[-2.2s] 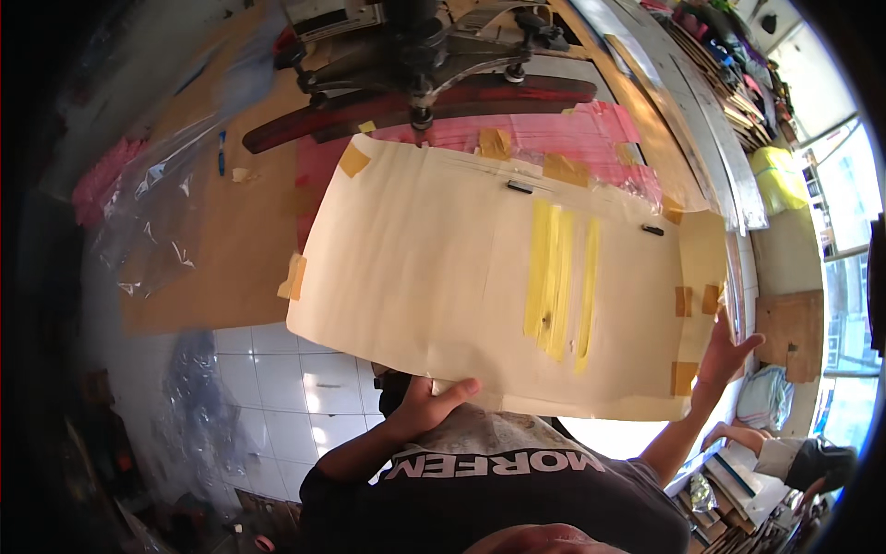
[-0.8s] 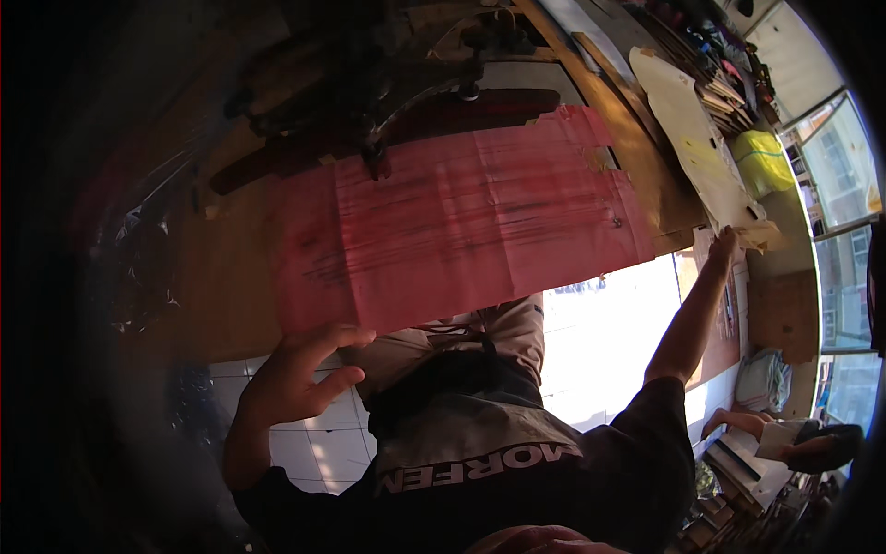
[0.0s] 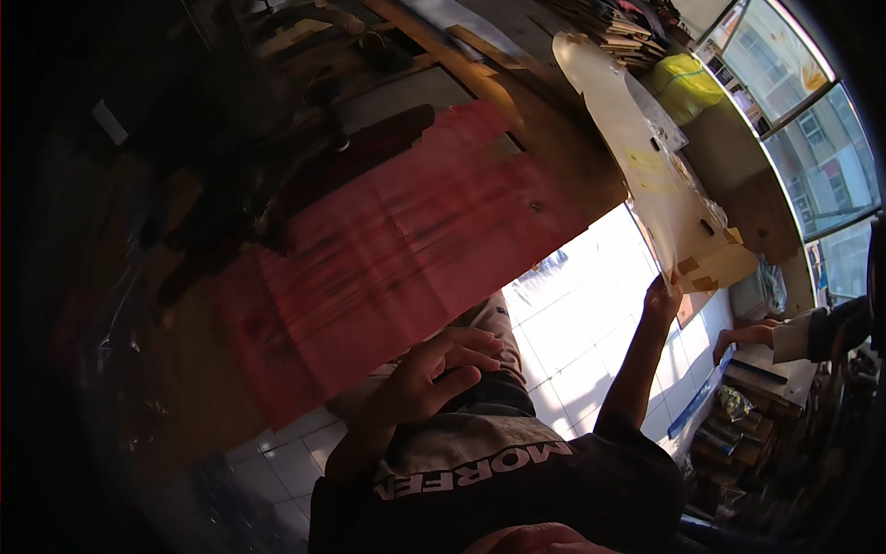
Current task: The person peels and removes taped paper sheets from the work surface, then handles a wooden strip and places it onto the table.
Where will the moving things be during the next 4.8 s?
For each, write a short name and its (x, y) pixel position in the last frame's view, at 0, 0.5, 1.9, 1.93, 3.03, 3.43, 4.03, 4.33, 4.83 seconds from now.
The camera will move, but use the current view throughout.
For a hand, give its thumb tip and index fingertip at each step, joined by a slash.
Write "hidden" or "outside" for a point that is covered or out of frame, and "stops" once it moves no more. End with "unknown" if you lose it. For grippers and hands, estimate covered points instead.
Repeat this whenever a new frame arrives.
cream paper sheet with yellow tape strips: (648, 166) (569, 192) (552, 175) (552, 171) (573, 82) (558, 89) (553, 97) stops
left hand: (479, 376)/(491, 340) (541, 323)/(523, 282) (503, 345)/(470, 276) (503, 353)/(474, 284) (267, 409)/(248, 401) (283, 404)/(259, 393) (275, 399)/(255, 386) (228, 362)/(212, 346) (234, 346)/(229, 325)
right hand: (677, 273)/(667, 261) (580, 323)/(572, 303) (658, 214)/(649, 212) (660, 208)/(650, 205) (653, 95)/(657, 95) (621, 105)/(621, 92) (465, 280)/(447, 269) (431, 300)/(411, 301) (404, 325)/(384, 319)

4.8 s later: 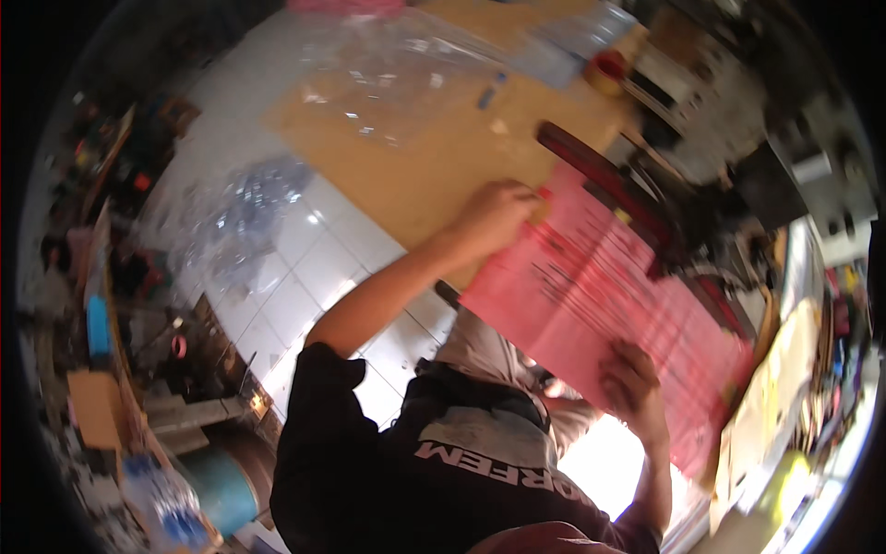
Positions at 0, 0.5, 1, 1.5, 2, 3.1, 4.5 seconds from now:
left hand: (519, 217)/(537, 206) (517, 186)/(522, 182) (512, 184)/(518, 182) (510, 183)/(514, 180) (507, 182)/(511, 181) (502, 177)/(503, 173) (512, 182)/(517, 179)
right hand: (610, 383)/(612, 367) (610, 388)/(616, 369) (613, 386)/(620, 365) (609, 383)/(615, 367) (643, 395)/(651, 384) (713, 471)/(705, 486) (533, 342)/(539, 337)

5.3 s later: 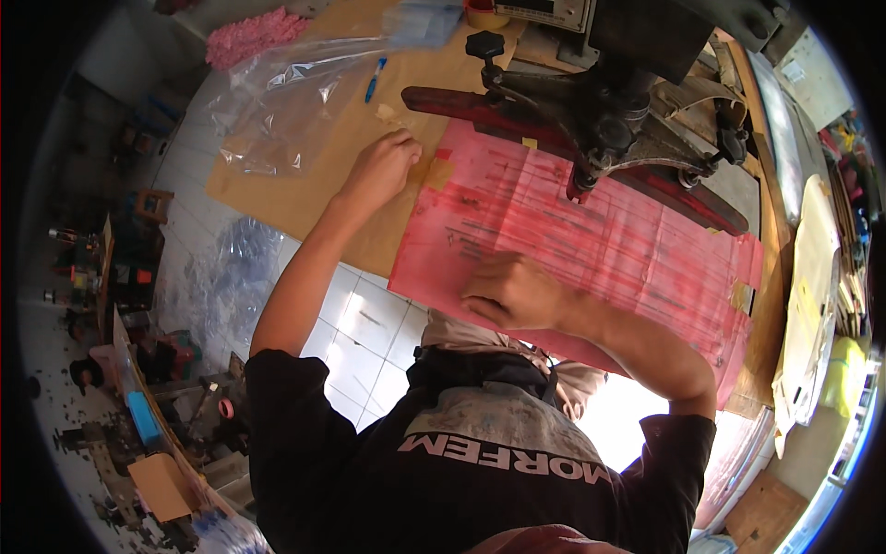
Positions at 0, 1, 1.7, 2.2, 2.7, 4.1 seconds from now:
left hand: (412, 158)/(413, 156) (410, 151)/(408, 149) (415, 160)/(412, 159) (419, 163)/(413, 158) (415, 153)/(415, 135) (406, 170)/(403, 137)

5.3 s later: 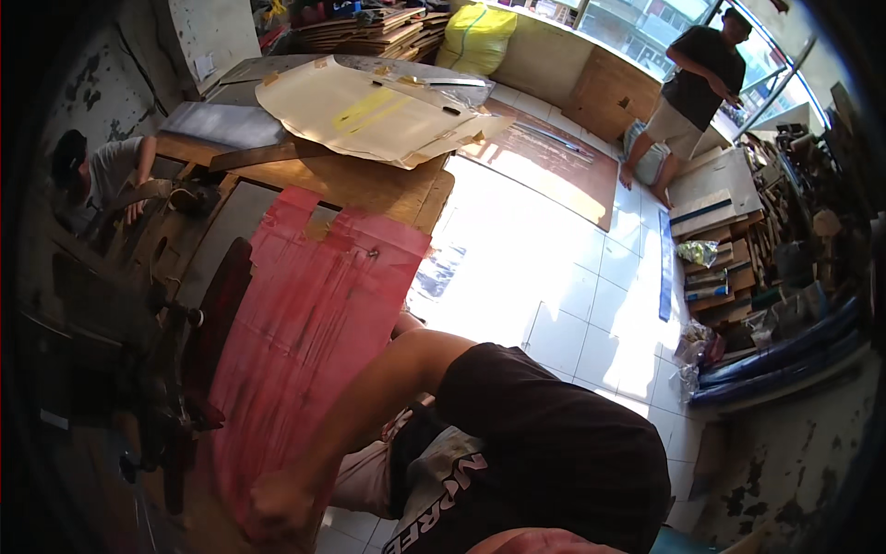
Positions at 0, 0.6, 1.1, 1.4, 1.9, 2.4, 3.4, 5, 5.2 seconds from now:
pink paper sheet with dark streaks: (305, 339) (305, 339) (305, 339) (305, 339) (305, 339) (305, 339) (305, 339) (307, 314) (308, 311)
left hand: (267, 525)/(240, 520) (268, 525)/(243, 538) (273, 525)/(247, 540) (272, 520)/(246, 537) (275, 525)/(246, 537) (273, 526)/(250, 530) (265, 526)/(239, 525) (245, 517)/(223, 514) (244, 517)/(223, 514)
right hand: (281, 532)/(274, 522) (253, 542)/(245, 531) (244, 527)/(234, 518) (246, 517)/(234, 515) (248, 527)/(236, 523) (244, 527)/(233, 523) (223, 524)/(214, 518) (210, 485)/(209, 478) (209, 479)/(208, 474)

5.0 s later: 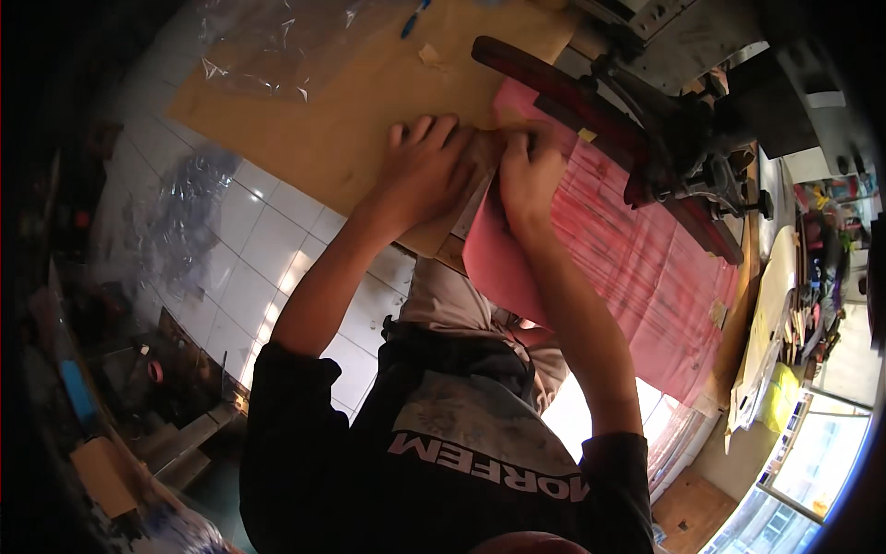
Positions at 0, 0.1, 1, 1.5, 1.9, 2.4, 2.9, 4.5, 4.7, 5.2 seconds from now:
pink paper sheet with dark streaks: (616, 256) (617, 257) (589, 260) (594, 272) (608, 292) (607, 277) (592, 280) (598, 280) (595, 300) (670, 403)
left hand: (467, 163)/(470, 130) (467, 163)/(471, 130) (486, 115)/(486, 116) (466, 138)/(459, 131) (447, 149)/(443, 138) (448, 131)/(447, 122) (433, 156)/(427, 143) (446, 160)/(441, 147) (435, 171)/(428, 155) (571, 311)/(571, 296)
right hand: (516, 128)/(518, 126) (526, 132)/(525, 129) (587, 380)/(568, 365) (644, 385)/(613, 376) (691, 409)/(684, 387) (742, 372)/(715, 350) (724, 305)/(716, 308) (731, 299)/(727, 295) (732, 326)/(732, 317) (751, 498)/(756, 493)

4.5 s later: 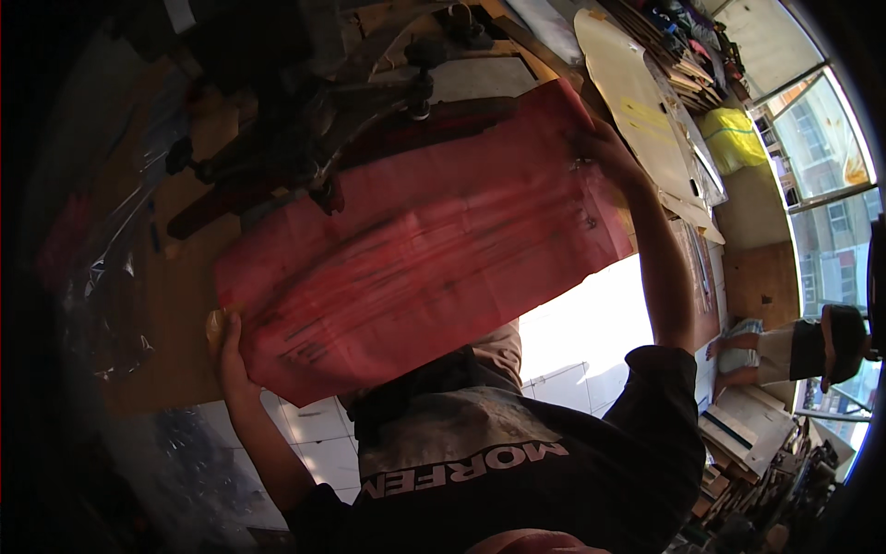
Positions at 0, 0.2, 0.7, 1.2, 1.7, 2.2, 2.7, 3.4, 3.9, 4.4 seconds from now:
pink paper sheet with dark streaks: (429, 252) (440, 271) (549, 317) (755, 156) (636, 139) stops
left hand: (231, 312)/(230, 300) (234, 325)/(229, 313) (365, 342)/(361, 326) unknown
right hand: (569, 135)/(563, 135) (592, 156)/(588, 147) (780, 273)/(783, 261) (815, 237)/(813, 231) (711, 194)/(709, 192) (729, 243)/(734, 239) (590, 250)/(594, 245) (690, 411)/(693, 400) (679, 417)/(683, 394) (692, 407)/(695, 389)

